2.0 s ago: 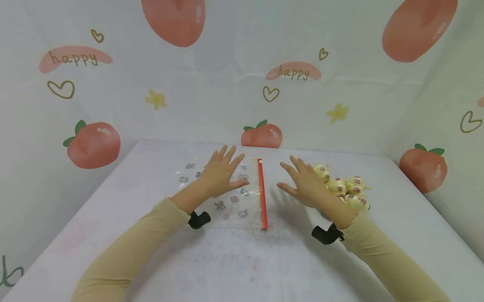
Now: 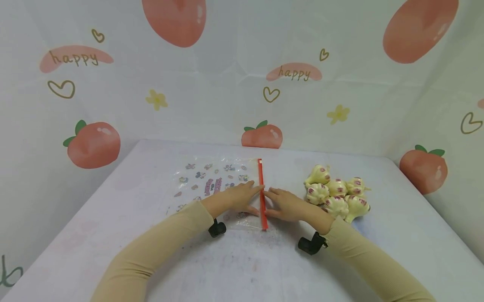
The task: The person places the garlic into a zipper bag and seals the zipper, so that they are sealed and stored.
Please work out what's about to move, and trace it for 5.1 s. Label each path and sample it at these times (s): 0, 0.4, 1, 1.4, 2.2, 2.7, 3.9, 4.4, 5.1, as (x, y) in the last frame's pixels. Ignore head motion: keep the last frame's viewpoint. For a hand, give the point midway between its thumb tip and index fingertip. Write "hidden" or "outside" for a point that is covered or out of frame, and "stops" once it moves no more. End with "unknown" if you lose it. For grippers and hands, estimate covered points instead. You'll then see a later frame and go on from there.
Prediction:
left hand: (261, 202) (260, 203) (258, 203) (258, 198) (252, 190) (248, 187) stops
right hand: (262, 203) (260, 206) (259, 208) (259, 205) (261, 207) (261, 206) (277, 190) (301, 183) (308, 188)

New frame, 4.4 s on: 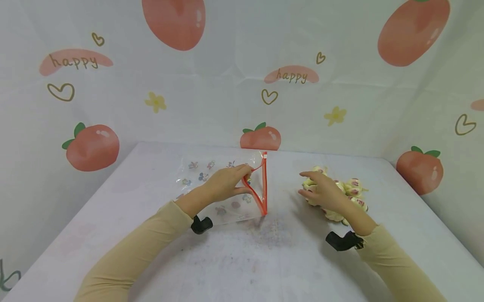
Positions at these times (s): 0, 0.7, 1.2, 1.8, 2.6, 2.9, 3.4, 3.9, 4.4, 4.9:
garlic bulb with purple marks: (313, 195) (314, 193) (313, 193) (312, 190) (310, 181) (307, 178) (300, 178) (292, 179) (284, 181) (278, 182)
right hand: (300, 184) (307, 189) (306, 191) (306, 189) (303, 179) (300, 177) (293, 176) (284, 179) (276, 181) (269, 184)

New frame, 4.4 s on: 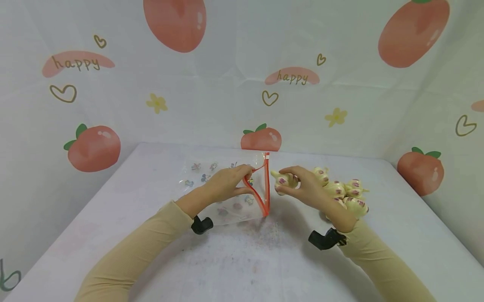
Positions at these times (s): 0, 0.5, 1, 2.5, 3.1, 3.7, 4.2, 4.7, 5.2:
clear zipper bag with red seal: (225, 188) (225, 188) (227, 188) (235, 188) stops
garlic bulb with purple marks: (284, 181) (278, 183) (275, 185) (250, 189) (245, 189) stops
left hand: (248, 188) (249, 186) (250, 183) (247, 171) (246, 173) stops
right hand: (277, 182) (270, 185) (265, 186) (265, 181) (278, 177) (299, 173) (315, 180) (324, 193) (325, 203)

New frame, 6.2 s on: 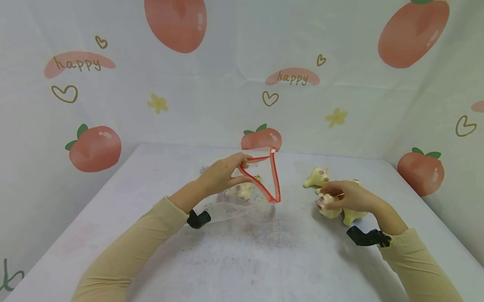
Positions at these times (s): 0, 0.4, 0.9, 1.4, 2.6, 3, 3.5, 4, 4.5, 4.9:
garlic bulb with purple marks: (329, 205) (322, 196) (317, 188) (311, 182) (293, 180) (287, 180) (281, 180) (278, 181) (275, 183) (272, 185)
right hand: (322, 201) (318, 193) (315, 185) (311, 179) (292, 178) (286, 179) (279, 180) (274, 182) (271, 184) (270, 184)

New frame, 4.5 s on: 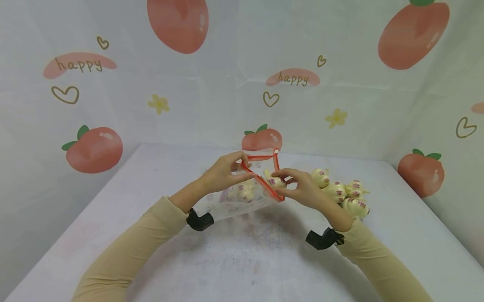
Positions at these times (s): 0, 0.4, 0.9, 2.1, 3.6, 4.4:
garlic bulb with purple marks: (247, 190) (247, 190) (245, 190) (242, 191) (240, 184) (240, 187)
garlic bulb with purple marks: (275, 184) (273, 185) (268, 186) (257, 189) (258, 180) (257, 182)
left hand: (247, 174) (248, 172) (248, 171) (249, 170) (239, 161) (241, 164)
right hand: (271, 185) (271, 185) (271, 183) (271, 183) (314, 173) (332, 177)

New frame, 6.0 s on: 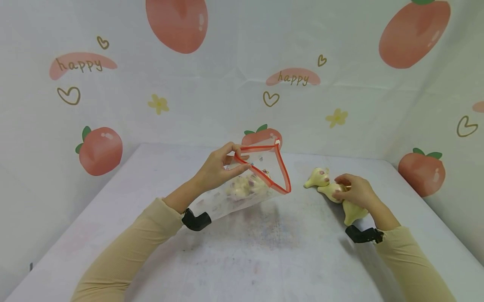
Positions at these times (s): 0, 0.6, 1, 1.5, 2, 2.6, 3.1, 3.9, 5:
garlic bulb with purple marks: (334, 192) (335, 189) (331, 182) (326, 176) (322, 172) (315, 168) (307, 168) (292, 172) (279, 176)
right hand: (333, 189) (335, 185) (333, 178) (328, 173) (324, 169) (319, 166) (310, 166) (296, 171) (282, 175)

